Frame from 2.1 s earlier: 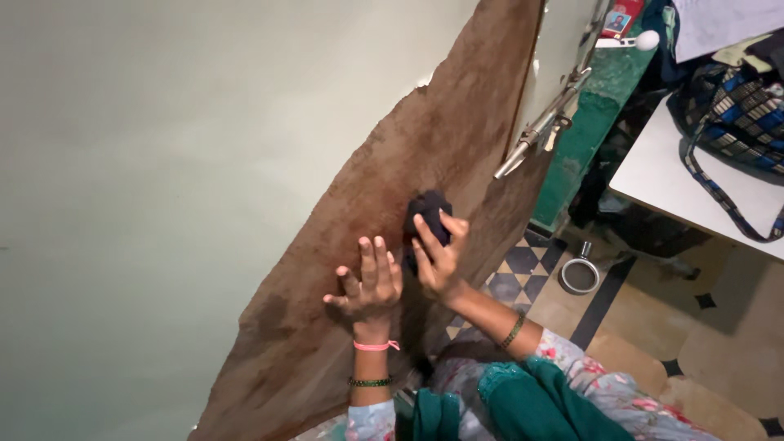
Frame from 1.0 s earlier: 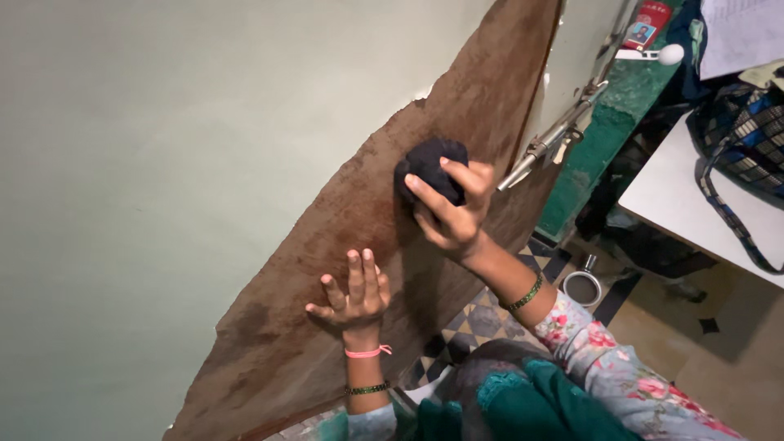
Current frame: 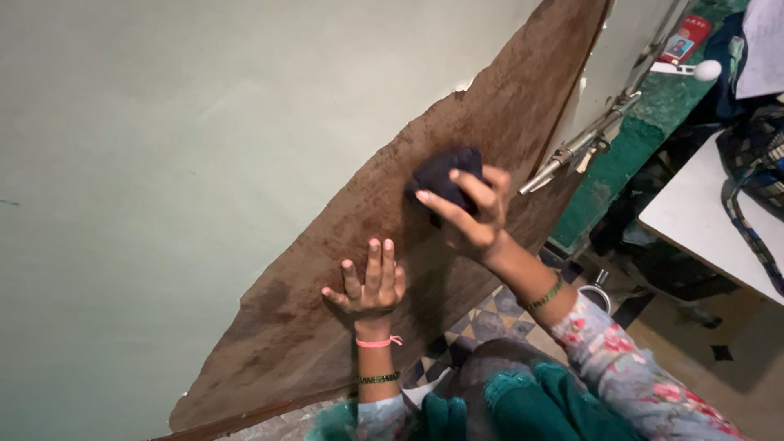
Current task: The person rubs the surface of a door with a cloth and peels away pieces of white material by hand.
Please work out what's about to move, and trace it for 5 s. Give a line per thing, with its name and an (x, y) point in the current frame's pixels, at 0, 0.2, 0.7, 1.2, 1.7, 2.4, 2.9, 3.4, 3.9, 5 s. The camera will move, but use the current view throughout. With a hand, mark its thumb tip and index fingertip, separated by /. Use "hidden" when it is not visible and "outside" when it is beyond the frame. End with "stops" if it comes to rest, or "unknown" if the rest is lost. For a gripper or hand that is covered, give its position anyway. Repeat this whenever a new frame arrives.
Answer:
dark navy cloth: (446, 181) (457, 190) (496, 138) (514, 120) (516, 145) (548, 86) (526, 158) (556, 125) (560, 117) (568, 106)
right hand: (435, 200)/(423, 195) (451, 201)/(436, 196) (487, 160)/(480, 141) (507, 139)/(502, 116) (507, 158)/(510, 140) (544, 88)/(564, 58) (530, 139)/(545, 121) (569, 94)/(604, 67) (577, 55)/(587, 54) (597, 19)/(594, 38)

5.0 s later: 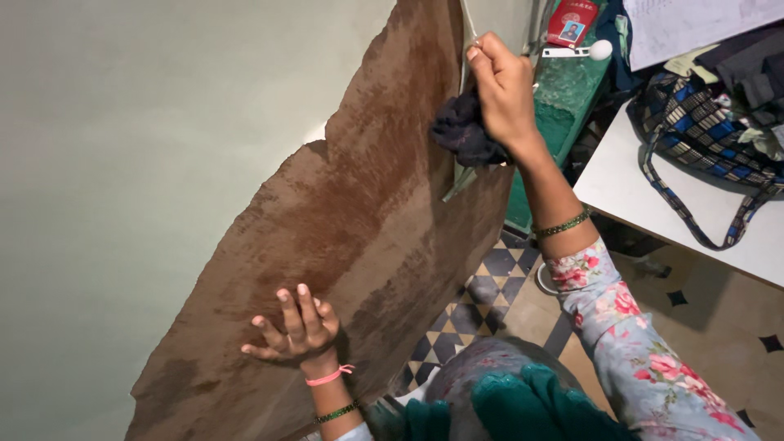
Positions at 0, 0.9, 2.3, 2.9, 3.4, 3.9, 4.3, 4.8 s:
dark navy cloth: (464, 129) hidden (497, 131) (545, 317) (482, 223) (431, 339) (488, 265) (465, 236)
large white laminate strip: (470, 80) hidden (480, 88) (505, 175) (466, 173) (404, 274) (459, 262) (460, 301)

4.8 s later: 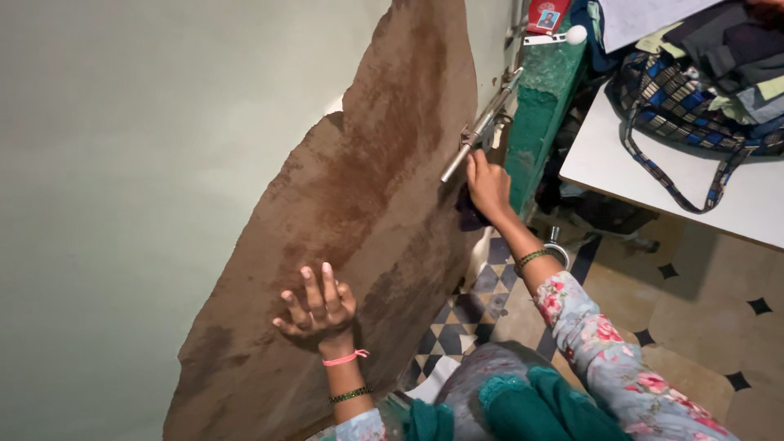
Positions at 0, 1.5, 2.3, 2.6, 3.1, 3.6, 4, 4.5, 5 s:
dark navy cloth: (472, 211) (465, 220) (484, 241) (458, 192) (507, 123) (478, 170) (513, 120) (506, 121) (519, 103)
left hand: (333, 280)/(326, 263) (429, 212)/(428, 186) (426, 206)/(433, 176) (426, 207)/(432, 177) (429, 204)/(431, 180) (428, 202)/(427, 181) stops
right hand: (469, 159)/(474, 161) (463, 174)/(460, 178) (463, 202)/(472, 192) (459, 196)/(470, 171) (511, 149)/(502, 130) (480, 205)/(469, 183) (521, 139)/(516, 117) (504, 144)/(504, 114) (517, 119)/(511, 92)

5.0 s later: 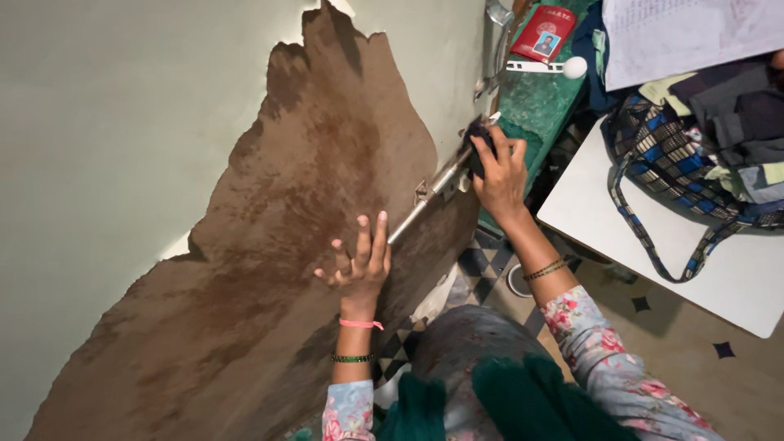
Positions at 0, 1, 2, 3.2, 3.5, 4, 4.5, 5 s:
dark navy cloth: (481, 147) (446, 197) (429, 179) (373, 51) (392, 177) (409, 206) (401, 210) (419, 167)
left hand: (380, 234)/(381, 213) (391, 230)/(378, 213) (378, 235)/(376, 213) (372, 233)/(370, 211) (373, 233)/(370, 212) (374, 236)/(371, 216) (381, 242)/(374, 220) (387, 251)/(375, 225)
right hand: (479, 162)/(474, 136) (441, 214)/(421, 204) (425, 192)/(413, 166) (367, 49)/(371, 18) (383, 173)/(389, 161) (414, 218)/(402, 209) (395, 210)/(401, 197) (418, 160)/(426, 153)

